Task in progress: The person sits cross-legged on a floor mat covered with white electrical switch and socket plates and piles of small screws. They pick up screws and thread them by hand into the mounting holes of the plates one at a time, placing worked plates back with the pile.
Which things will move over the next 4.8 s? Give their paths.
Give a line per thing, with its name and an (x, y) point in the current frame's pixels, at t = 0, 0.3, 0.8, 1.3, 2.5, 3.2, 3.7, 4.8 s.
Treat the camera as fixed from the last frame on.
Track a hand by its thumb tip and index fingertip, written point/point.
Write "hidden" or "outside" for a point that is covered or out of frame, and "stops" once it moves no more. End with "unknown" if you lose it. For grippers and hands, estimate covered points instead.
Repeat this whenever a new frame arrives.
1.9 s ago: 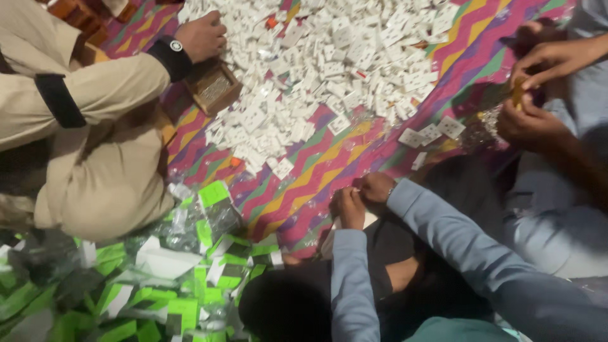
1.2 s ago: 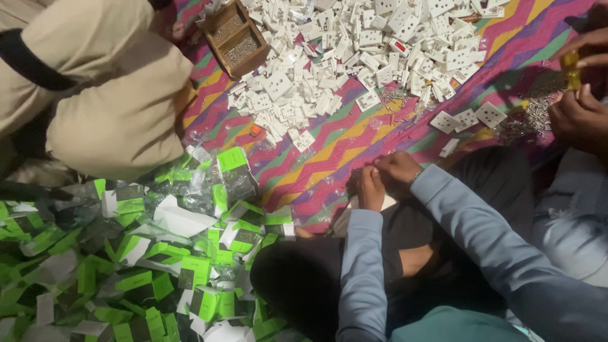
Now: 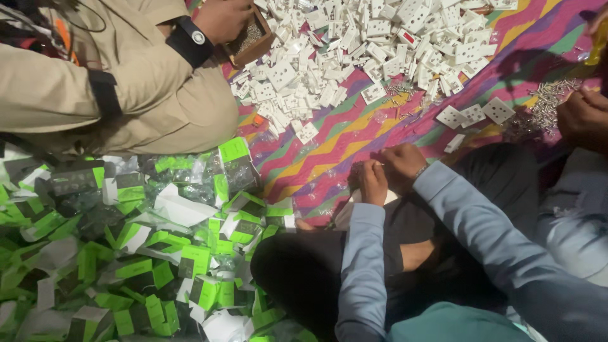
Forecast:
small metal screw and fitting: (377, 160) (375, 159) (375, 161) (375, 160) (371, 164) (373, 177) (375, 173) (386, 177)
left hand: (378, 162)/(377, 160) (376, 162)/(375, 160) (375, 161)/(375, 163) (376, 161)/(375, 159) (371, 160)/(378, 168) (378, 171)/(373, 178) (382, 168)/(375, 167) (389, 173)/(389, 173)
right hand: (379, 150)/(380, 154) (376, 157)/(377, 159) (374, 161)/(375, 163) (374, 158)/(374, 160) (380, 168)/(381, 166) (405, 119)/(403, 115) unknown

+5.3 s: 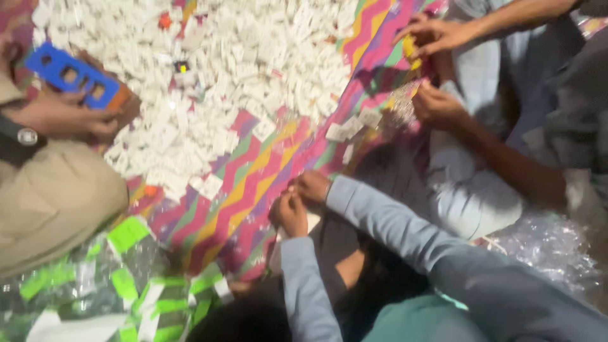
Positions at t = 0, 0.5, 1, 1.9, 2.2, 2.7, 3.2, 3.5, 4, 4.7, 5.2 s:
small metal screw and fitting: (292, 189) (289, 184) (286, 192) hidden hidden (288, 201) (290, 188) stops
left hand: (294, 194)/(293, 192) (290, 191)/(288, 189) (284, 193)/(285, 194) (285, 200)/(284, 212) (285, 198)/(285, 209) (291, 194)/(285, 192) (293, 189)/(291, 185) (294, 191)/(291, 187) (291, 193)/(290, 190) (297, 196)/(296, 196) (297, 195)/(295, 193)
right hand: (289, 189)/(288, 186) (286, 184)/(284, 183) (282, 191)/(287, 196) (285, 150)/(285, 143) (286, 148)/(288, 149) (289, 156)/(283, 150) (288, 187)/(280, 184) (286, 191)/(285, 190) (285, 190)/(290, 195) (289, 188)/(296, 189) (288, 185)/(295, 184)

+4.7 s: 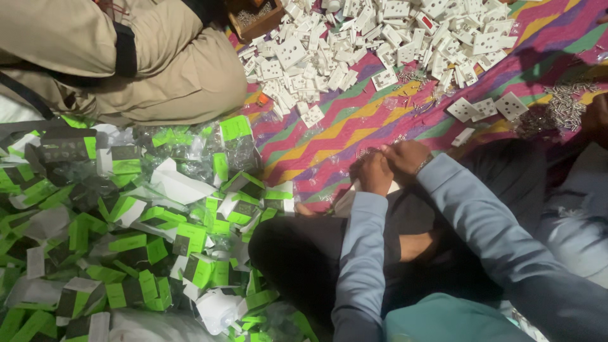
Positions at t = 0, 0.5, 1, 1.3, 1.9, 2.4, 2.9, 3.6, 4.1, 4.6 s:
small metal screw and fitting: (382, 151) (382, 151) (375, 155) (375, 161) (373, 161) hidden hidden hidden (375, 155) (378, 154)
left hand: (384, 157)/(383, 157) (385, 156)/(384, 153) (378, 151)/(378, 154) (379, 156)/(375, 163) (378, 155)/(375, 160) (381, 150)/(381, 146) (374, 154)/(372, 151) (369, 157)/(369, 154) (375, 158)/(375, 153) (379, 157)/(378, 153)
right hand: (382, 145)/(387, 150) (383, 142)/(389, 145) (384, 147)/(389, 144) (392, 126)/(394, 118) (410, 93)/(409, 92) (376, 144)/(376, 142) (372, 142)/(370, 141) (368, 152)/(370, 153) (377, 147)/(377, 144) (378, 150)/(378, 151)

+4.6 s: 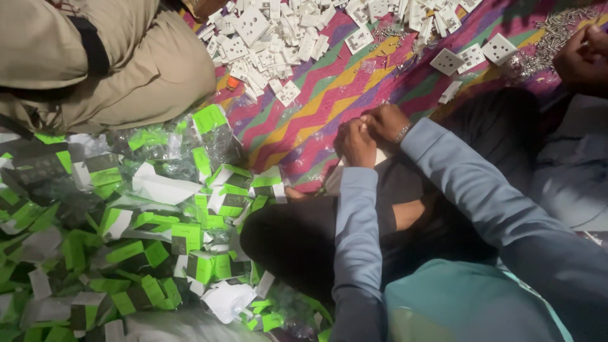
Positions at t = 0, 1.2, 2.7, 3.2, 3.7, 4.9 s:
left hand: (365, 125)/(363, 121) (357, 119)/(365, 127) (371, 130)/(366, 120) (374, 124)/(367, 117) (372, 126)/(372, 122) (376, 126)/(377, 124)
right hand: (363, 118)/(363, 118) (368, 131)/(368, 126) unknown

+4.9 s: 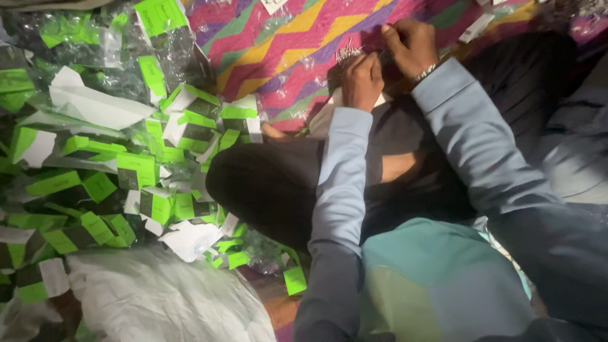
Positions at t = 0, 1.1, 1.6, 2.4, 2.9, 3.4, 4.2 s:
right hand: (381, 34)/(389, 43) outside (377, 51)/(379, 46) (382, 34)/(388, 40) (373, 45)/(380, 48) (378, 49)/(380, 60) (380, 53)/(376, 52)

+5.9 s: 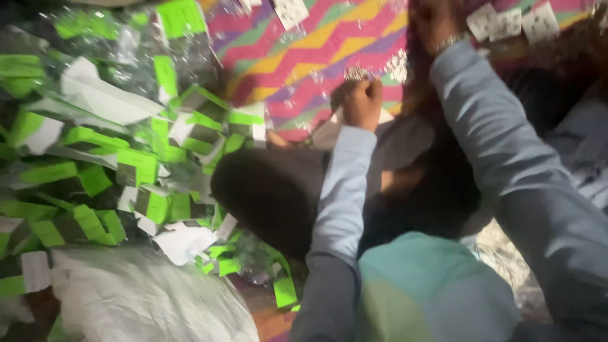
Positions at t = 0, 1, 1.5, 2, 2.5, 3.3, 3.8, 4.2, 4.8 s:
small silver screw: (369, 87) (378, 74) (372, 73) (376, 75) (375, 73) (376, 73) (371, 72) (373, 75) (362, 88)
left hand: (378, 77)/(373, 85) (377, 73)/(376, 70) (377, 80)/(376, 74) (373, 77)/(374, 77) (375, 78)/(374, 78) (376, 79)/(375, 77) (374, 75)/(373, 75) (372, 78)/(371, 80) (366, 81)/(359, 86)

